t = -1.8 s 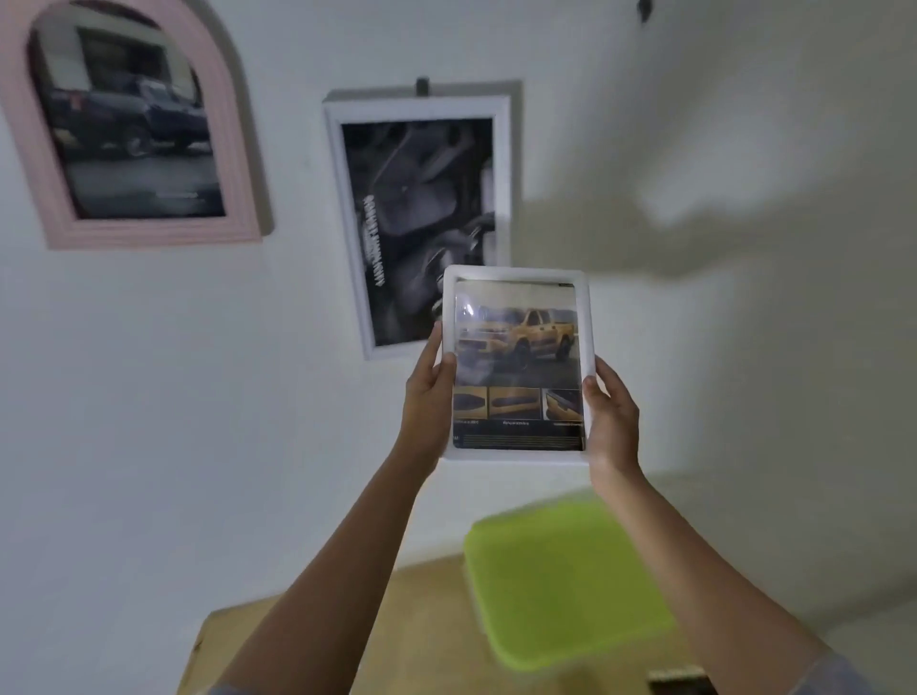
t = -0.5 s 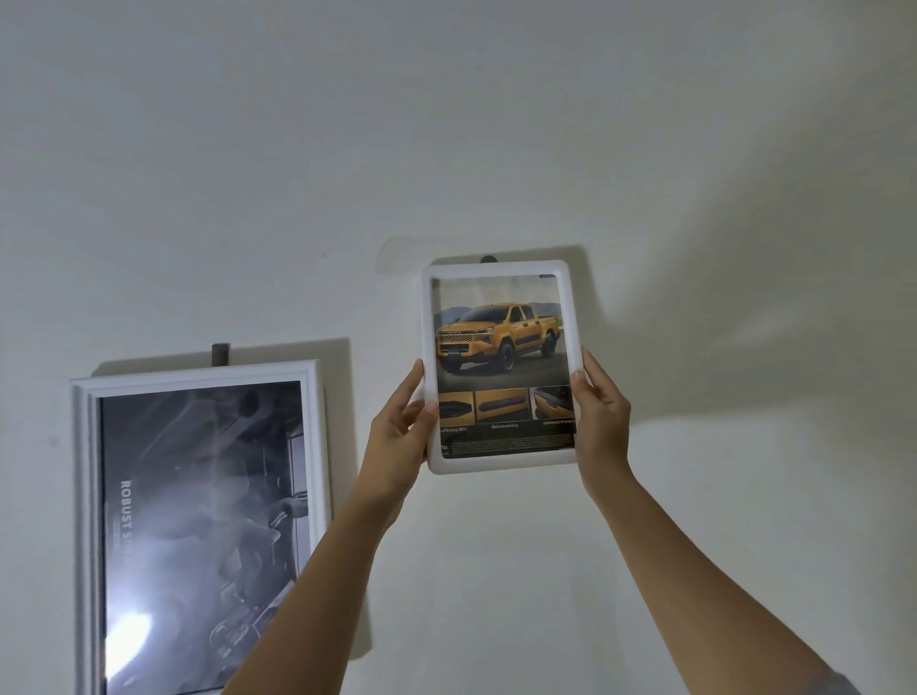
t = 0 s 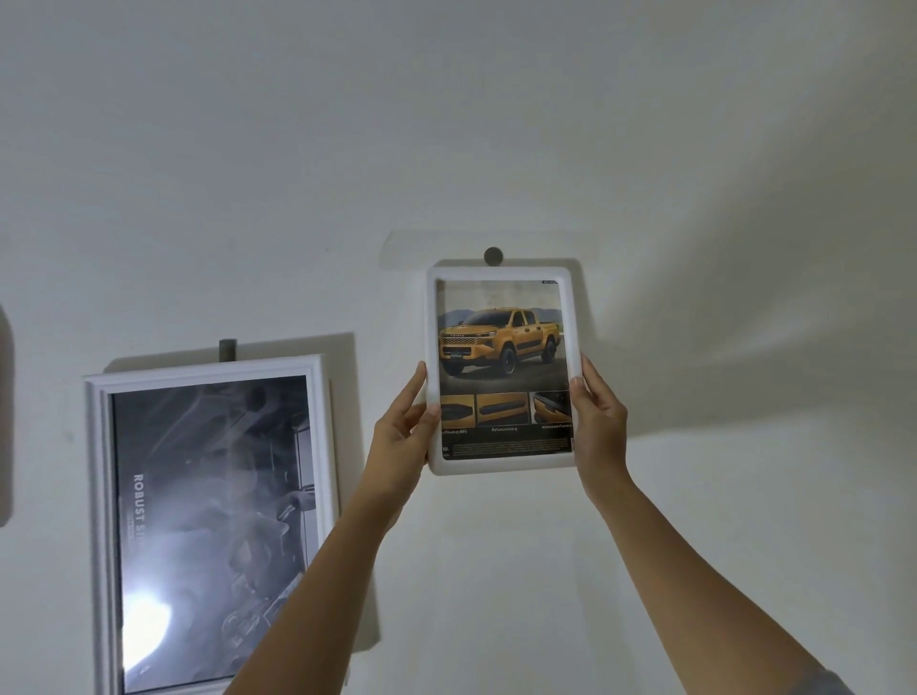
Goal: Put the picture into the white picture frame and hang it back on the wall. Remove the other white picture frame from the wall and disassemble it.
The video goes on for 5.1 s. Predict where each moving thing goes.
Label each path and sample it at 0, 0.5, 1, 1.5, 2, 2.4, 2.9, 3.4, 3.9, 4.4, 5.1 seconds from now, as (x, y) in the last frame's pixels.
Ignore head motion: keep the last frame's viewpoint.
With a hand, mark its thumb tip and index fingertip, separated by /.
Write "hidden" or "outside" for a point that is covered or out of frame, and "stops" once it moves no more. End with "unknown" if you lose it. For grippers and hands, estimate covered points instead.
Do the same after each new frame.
large white picture frame: (215, 530) (215, 530) (215, 530) (215, 530) (215, 530) (215, 530) (220, 517) (159, 491) outside hidden hidden
double-sided car brochure picture: (215, 530) (215, 530) (215, 530) (215, 530) (215, 530) (215, 530) (226, 516) (179, 487) outside hidden hidden
left hand: (436, 405)/(424, 361) (449, 434)/(428, 390) (440, 444)/(425, 406) (439, 446)/(426, 408) (300, 471)/(292, 430) (89, 599)/(55, 537) (98, 606)/(80, 540) outside outside unknown
right hand: (578, 380)/(578, 355) (577, 384)/(584, 357) (571, 404)/(582, 375) (576, 421)/(579, 394) (485, 446)/(475, 412) (334, 593)/(364, 537) (334, 620)/(344, 556) (300, 618)/(313, 547) outside unknown

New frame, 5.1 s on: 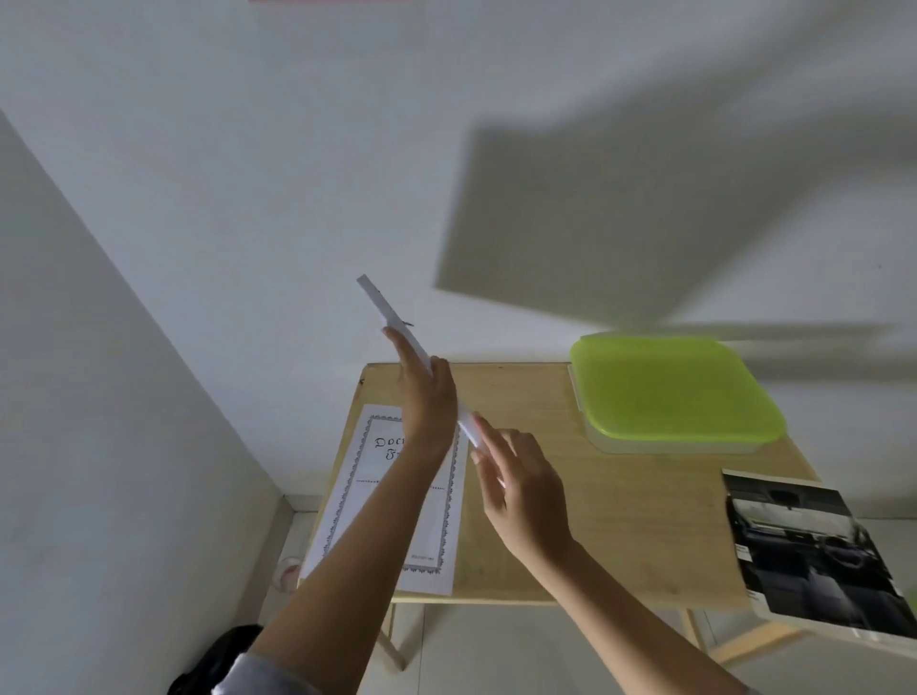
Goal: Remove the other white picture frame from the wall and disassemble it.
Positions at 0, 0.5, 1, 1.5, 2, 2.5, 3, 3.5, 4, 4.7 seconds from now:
large white picture frame: (418, 358) (417, 466) (525, 529) (535, 530) (530, 534) stops
brown backing board: hidden (417, 466) (525, 531) (535, 531) (530, 534) (530, 531) (529, 529) (527, 527) (527, 528) (526, 519)
left hand: (432, 360)/(384, 326) (346, 415)/(342, 391) (454, 488)/(460, 457) (467, 497)/(470, 473) (457, 500)/(457, 480) (456, 450)/(452, 436) (481, 422)/(481, 427) (482, 421)/(480, 425) (457, 423)/(457, 425) (453, 425)/(455, 426)
right hand: (482, 453)/(476, 417) (503, 464)/(510, 439) (603, 543)/(595, 521) (610, 546)/(609, 523) (599, 541)/(601, 523) (562, 488)/(558, 471) (524, 448)/(518, 441) (526, 441)/(521, 444) (527, 443)/(521, 442) (528, 436)/(520, 434)

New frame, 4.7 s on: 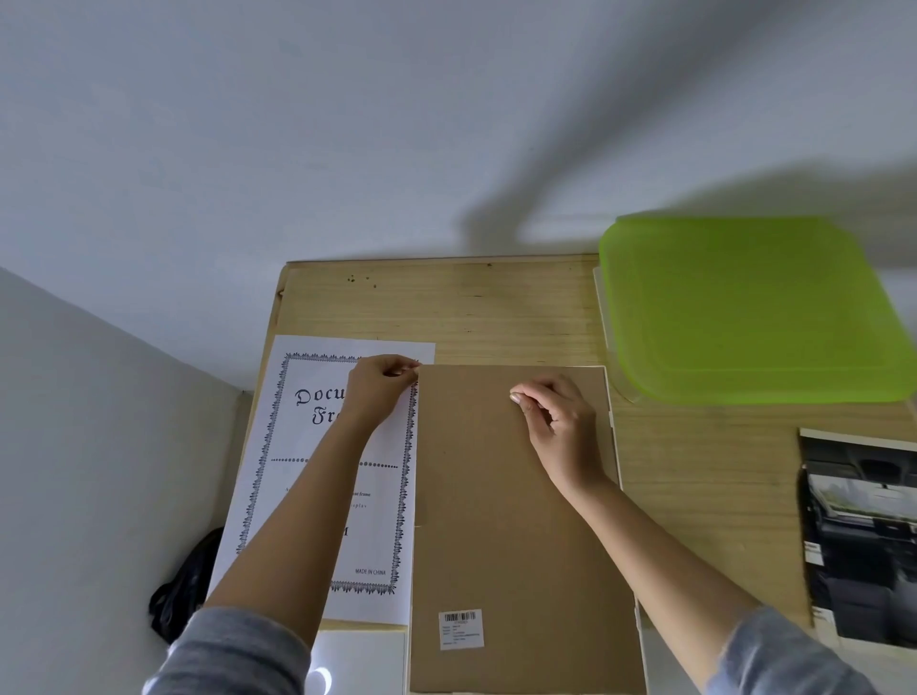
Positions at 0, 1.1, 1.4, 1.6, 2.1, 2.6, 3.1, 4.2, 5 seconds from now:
large white picture frame: (520, 522) (520, 522) (520, 522) (521, 529) (503, 503) (488, 498) (518, 537) stops
brown backing board: (520, 522) (512, 521) (513, 516) (497, 512) (468, 490) (436, 484) (575, 575) (696, 576) (674, 564)
double-sided car brochure picture: hidden hidden hidden (591, 433) (566, 429) (554, 441) (525, 535) stops
left hand: (417, 368)/(420, 367) (420, 413)/(411, 383) (416, 412)/(407, 388) (397, 413)/(387, 391) (364, 410)/(356, 387) (320, 404)/(318, 377) (454, 444)/(446, 408) (686, 534)/(628, 475) (724, 564)/(665, 474)
right hand: (527, 393)/(515, 391) (519, 390)/(508, 388) (541, 402)/(534, 392) (612, 441)/(608, 424) (596, 437)/(593, 413) (586, 431)/(581, 403) (706, 550)/(715, 507) (830, 562)/(827, 522) (832, 569)/(837, 528)

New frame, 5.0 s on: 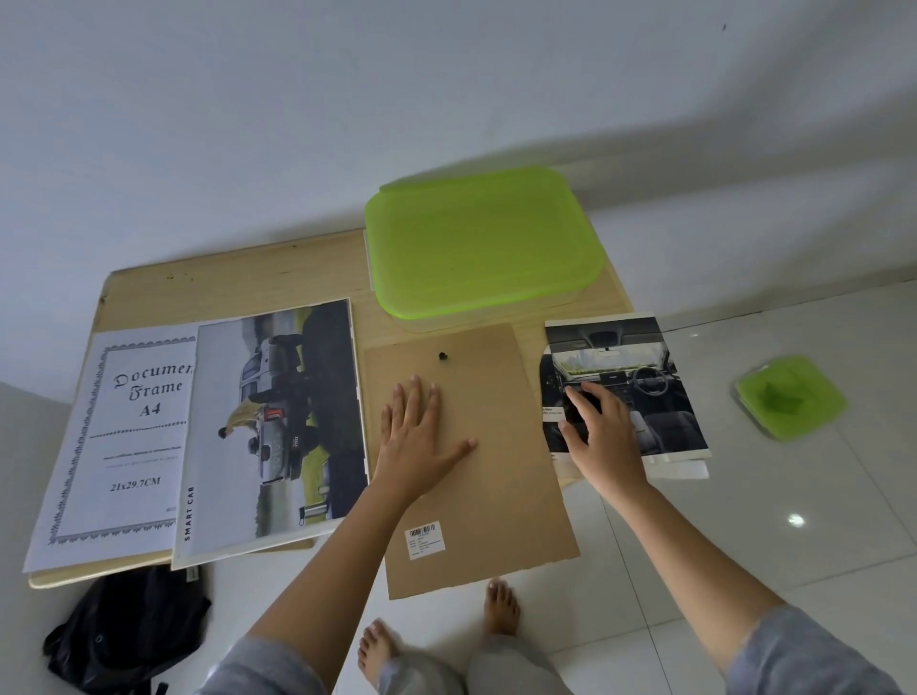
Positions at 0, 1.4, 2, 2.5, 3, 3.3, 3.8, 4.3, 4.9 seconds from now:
double-sided car brochure picture: (272, 430) (238, 436) (228, 440) (221, 440) (233, 437) (230, 422) (211, 389) (500, 390) (625, 427)
left hand: (474, 436)/(430, 379) (231, 544)/(175, 491) (228, 544)/(172, 490) (227, 544)/(175, 490) (225, 547)/(171, 490) (213, 551)/(171, 489) (192, 480)/(163, 440) (434, 426)/(412, 378) (571, 452)/(549, 401)
right hand: (565, 425)/(569, 394) (305, 498)/(339, 447) (292, 502)/(329, 452) (289, 501)/(317, 448) (323, 443)/(333, 411) (330, 446)/(331, 399) (349, 421)/(347, 374) (595, 426)/(602, 378) (722, 463)/(718, 438)

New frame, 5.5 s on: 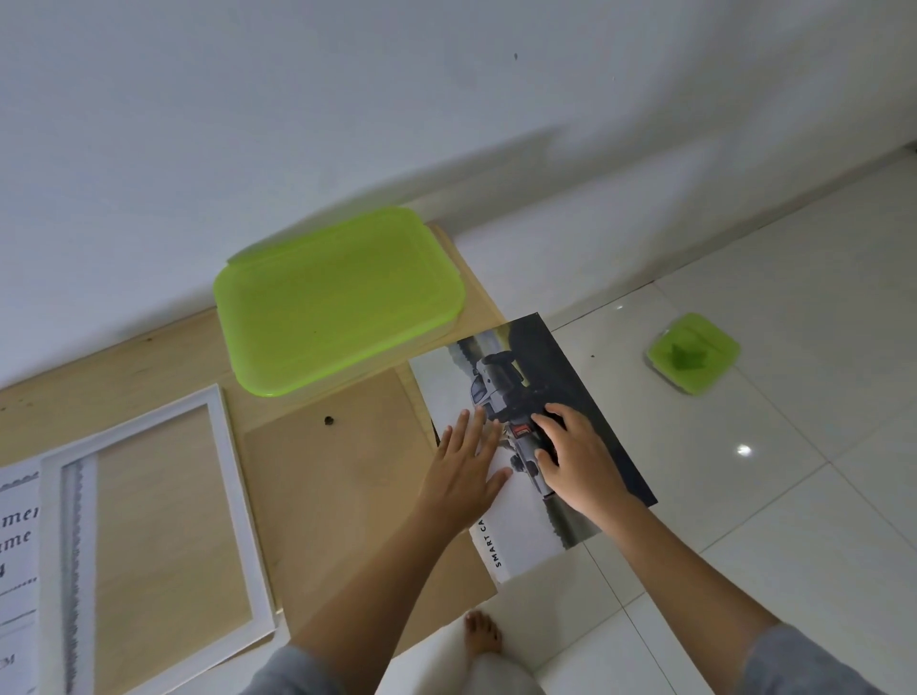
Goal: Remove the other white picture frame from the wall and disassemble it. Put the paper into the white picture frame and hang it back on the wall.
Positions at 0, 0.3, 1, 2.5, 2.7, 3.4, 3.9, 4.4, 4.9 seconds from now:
white "Document Frame A4" paper: (17, 588) (17, 588) (17, 588) outside outside outside outside (6, 558) (182, 551)
left hand: (512, 466)/(496, 412) (513, 465)/(495, 410) (360, 453)/(347, 412) outside outside outside outside (4, 610)/(8, 562) (184, 622)/(159, 573)
right hand: (537, 446)/(535, 413) (531, 444)/(533, 413) (420, 423)/(415, 393) (27, 650)/(22, 603) outside/(11, 617) outside outside (42, 505)/outside (258, 517)/(235, 505)

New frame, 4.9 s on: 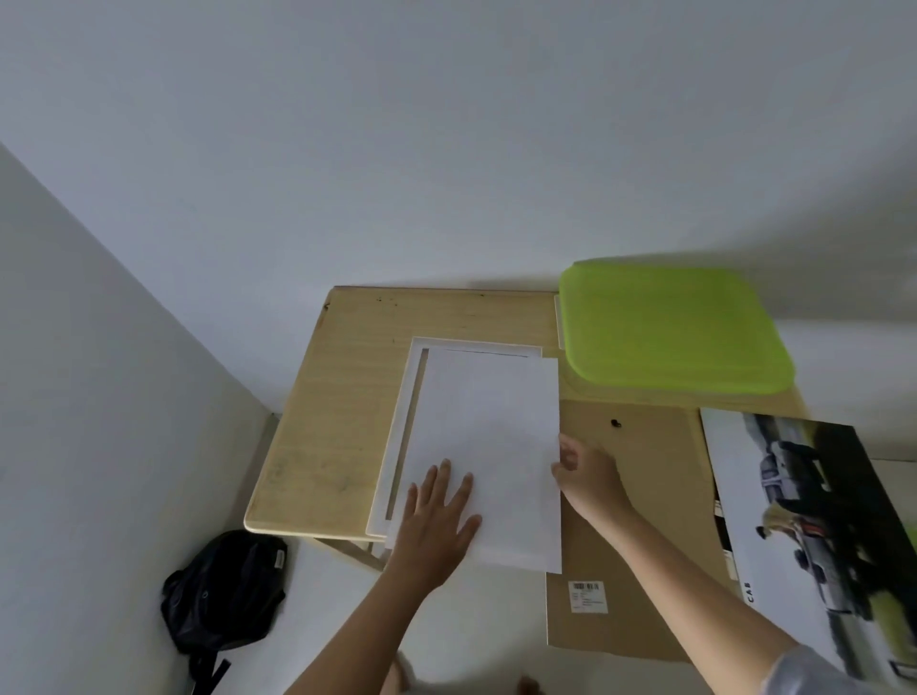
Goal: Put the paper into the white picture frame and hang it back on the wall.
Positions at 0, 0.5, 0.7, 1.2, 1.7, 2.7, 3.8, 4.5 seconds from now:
brown backing board: (633, 519) (633, 519) (633, 519) (633, 519) (633, 519) (633, 519) (605, 515) (601, 532)
white "Document Frame A4" paper: (484, 459) (463, 442) (462, 437) (451, 434) (444, 434) (425, 432) stops
left hand: (476, 511)/(465, 465) (445, 487)/(433, 438) (444, 478)/(430, 430) (431, 470)/(418, 425) (418, 469)/(397, 420) (401, 440)/(384, 408) (581, 515)/(538, 470) (556, 487)/(518, 451)
right hand: (561, 467)/(541, 447) (490, 477)/(501, 440) (483, 473)/(497, 436) (480, 459)/(489, 427) (484, 458)/(495, 427) (521, 456)/(534, 431) (650, 520)/(673, 481) (673, 505)/(686, 478)

